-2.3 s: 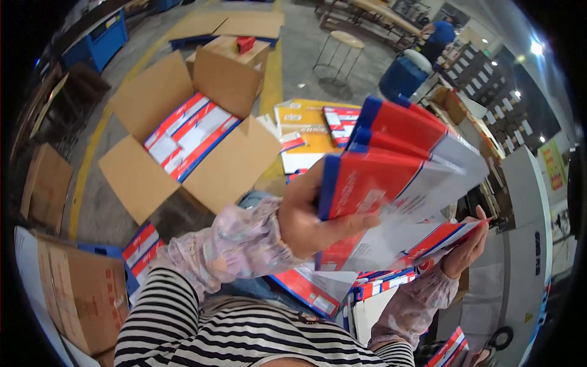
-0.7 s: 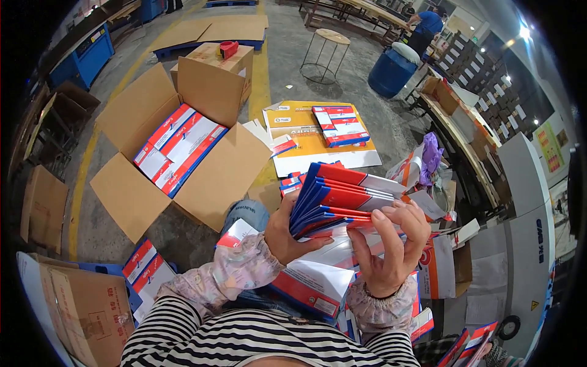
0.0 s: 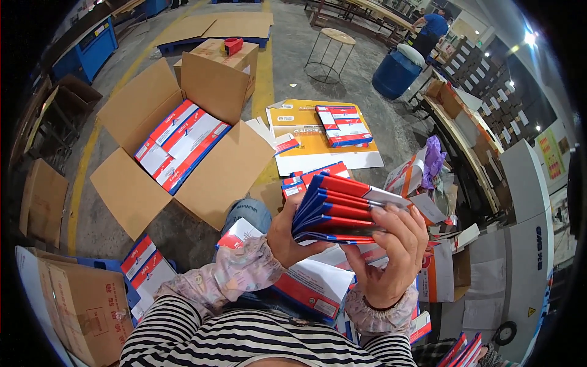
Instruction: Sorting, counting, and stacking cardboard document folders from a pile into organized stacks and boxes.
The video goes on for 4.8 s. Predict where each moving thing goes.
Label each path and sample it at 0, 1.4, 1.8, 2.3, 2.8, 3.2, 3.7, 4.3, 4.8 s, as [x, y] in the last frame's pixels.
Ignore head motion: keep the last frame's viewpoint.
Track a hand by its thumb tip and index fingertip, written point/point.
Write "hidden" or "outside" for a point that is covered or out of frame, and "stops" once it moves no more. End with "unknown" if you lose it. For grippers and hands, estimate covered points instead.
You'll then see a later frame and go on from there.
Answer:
bundle of red, white and blue flat cardboard folders: [347, 213] [348, 270] [351, 268] [360, 241] [362, 223] [379, 206] [344, 199] [346, 205] [374, 224]
thin pale rubber band: hidden hidden hidden hidden hidden hidden [269, 248] [279, 241] [315, 244]
left hand: [331, 245]/[313, 193] [331, 264]/[313, 217] [329, 267]/[322, 237] [341, 257]/[338, 229] [354, 245]/[344, 200] [361, 220]/[344, 189] [327, 200]/[312, 175] [326, 202]/[318, 180] [339, 252]/[352, 213]
right hand: [348, 243]/[377, 233] [361, 287]/[376, 275] [356, 268]/[375, 256] [351, 283]/[403, 222] [359, 257]/[401, 214] [301, 266]/[315, 253] [275, 259]/[284, 247] [296, 258]/[296, 256] [329, 248]/[345, 250]

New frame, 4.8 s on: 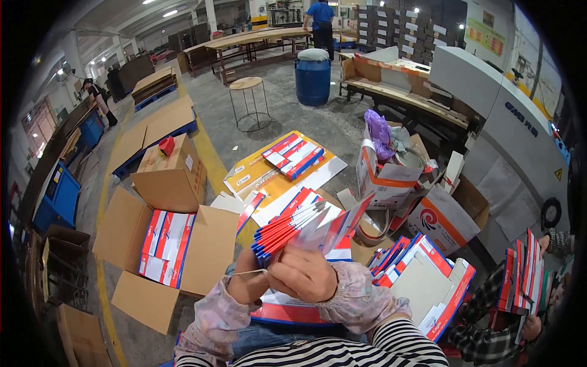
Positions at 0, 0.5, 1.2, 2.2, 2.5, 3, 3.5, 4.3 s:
bundle of red, white and blue flat cardboard folders: [303, 231] [284, 236] [279, 244] [274, 231] [286, 245] [313, 225] [274, 238] [207, 286]
thin stack of red, white and blue flat cardboard folders: [293, 306] [293, 306] [293, 306] [293, 306] [293, 306] [293, 306] [293, 306] [317, 288]
thin pale rubber band: [250, 272] [247, 230] [263, 192] [283, 216] [289, 240] hidden hidden hidden
left hand: [284, 268]/[280, 233] [286, 244]/[248, 194] [265, 230]/[254, 203] [252, 225]/[227, 204] [270, 242]/[266, 216] [307, 250]/[275, 220] [269, 256]/[266, 249] [159, 306]/[169, 295]
right hand: [270, 270]/[273, 265] [264, 217]/[274, 214] [276, 171]/[283, 178] [296, 207]/[296, 172] [303, 229]/[311, 195] [326, 241]/[331, 215] [297, 222]/[305, 182] [351, 258]/[351, 253]

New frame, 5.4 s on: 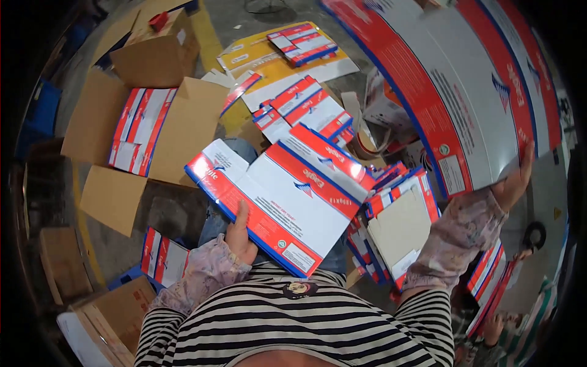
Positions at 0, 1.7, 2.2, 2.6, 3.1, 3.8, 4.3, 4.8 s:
thin stack of red, white and blue flat cardboard folders: [289, 197] [240, 213] stops
thick stack of red, white and blue flat cardboard folders: hidden [312, 158] [312, 160] [303, 165] [303, 159] [287, 149] [299, 152] [298, 156]
left hand: [242, 203]/[257, 200] [216, 156]/[210, 136] [196, 148]/[210, 137] [224, 165]/[223, 144] [233, 164]/[233, 140] [233, 161]/[231, 133] [236, 159]/[234, 134] [236, 161]/[236, 135]
right hand: [524, 152]/[517, 140] [246, 146]/[239, 125] [241, 138]/[242, 134] [254, 143]/[251, 139] [257, 142]/[251, 138] [245, 131]/[244, 128] [253, 137]/[250, 135] [251, 129]/[251, 125]

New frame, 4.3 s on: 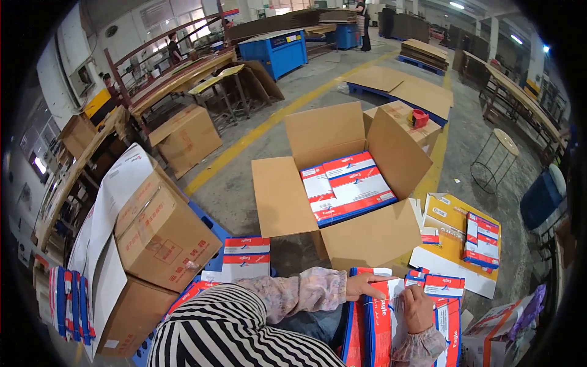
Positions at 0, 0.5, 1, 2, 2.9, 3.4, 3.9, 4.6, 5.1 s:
thick stack of red, white and blue flat cardboard folders: [408, 330] [406, 331] [405, 330] [402, 344] [390, 345] [406, 362] [406, 362] [406, 362] outside
thin pale rubber band: hidden hidden [391, 276] [384, 281] [388, 253] [391, 255] [394, 258] [365, 287] [343, 306]
left hand: [382, 299]/[397, 280] [382, 301]/[398, 282] [384, 299]/[398, 287] [378, 261]/[384, 268] [388, 252]/[407, 235] [397, 262]/[412, 249] [398, 261]/[412, 242] [385, 292]/[392, 282] [364, 333]/[394, 309]
right hand: [405, 298]/[406, 295] [409, 290]/[411, 289] [401, 269]/[405, 268] [400, 278]/[400, 284] [373, 285]/[377, 276] [389, 273]/[396, 269] [391, 275]/[392, 273] [376, 291]/[381, 290] outside

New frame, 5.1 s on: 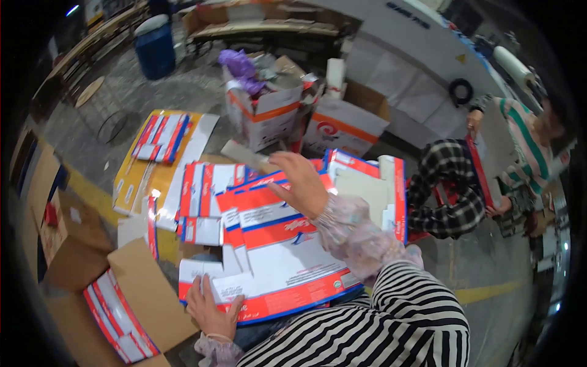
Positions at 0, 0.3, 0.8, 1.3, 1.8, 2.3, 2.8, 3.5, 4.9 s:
thick stack of red, white and blue flat cardboard folders: [280, 257] [298, 254] [286, 256] [285, 268] [291, 259] [285, 261] [286, 259] [280, 266] [280, 261]
thin pale rubber band: [218, 337] [185, 320] hidden hidden hidden [246, 355] [242, 348] hidden [230, 349]
left hand: [241, 301]/[206, 278] [222, 300]/[190, 265] [207, 304]/[185, 276] [237, 331]/[215, 314] [277, 347]/[246, 300] [284, 340]/[248, 294] [280, 332]/[261, 281] [246, 301]/[230, 270] [272, 332]/[250, 297]
right hand: [274, 188]/[276, 164] [332, 238]/[336, 222] [312, 236]/[309, 226] [303, 235]/[300, 224] [320, 228]/[316, 218] [321, 311]/[283, 277] [320, 312]/[287, 280] [309, 284]/[276, 281] [316, 311]/[276, 291]

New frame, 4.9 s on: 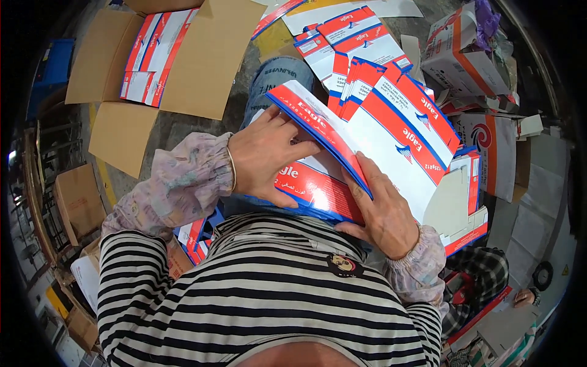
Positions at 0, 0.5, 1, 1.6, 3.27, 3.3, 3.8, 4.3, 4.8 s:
thick stack of red, white and blue flat cardboard folders: [381, 156] [383, 156] [382, 158] [380, 158] [372, 156] [373, 155] [377, 149] [376, 142] [374, 146]
thin pale rubber band: [232, 167] [228, 154] [237, 188] [239, 176] [237, 144] [235, 143] [226, 140] [224, 138] [270, 142]
left hand: [289, 198]/[318, 146] [300, 196]/[318, 141] [297, 200]/[312, 141] [288, 202]/[316, 134] [289, 175]/[314, 109] [287, 174]/[313, 110] [279, 176]/[315, 118] [275, 170]/[310, 117] [299, 182]/[322, 144]
right hand: [342, 228]/[345, 172] [351, 216]/[349, 169] [383, 188]/[363, 163] [339, 233]/[343, 173] [348, 193]/[344, 151] [357, 186]/[346, 148] [375, 170]/[352, 137] [364, 166]/[347, 133] [374, 182]/[358, 156]

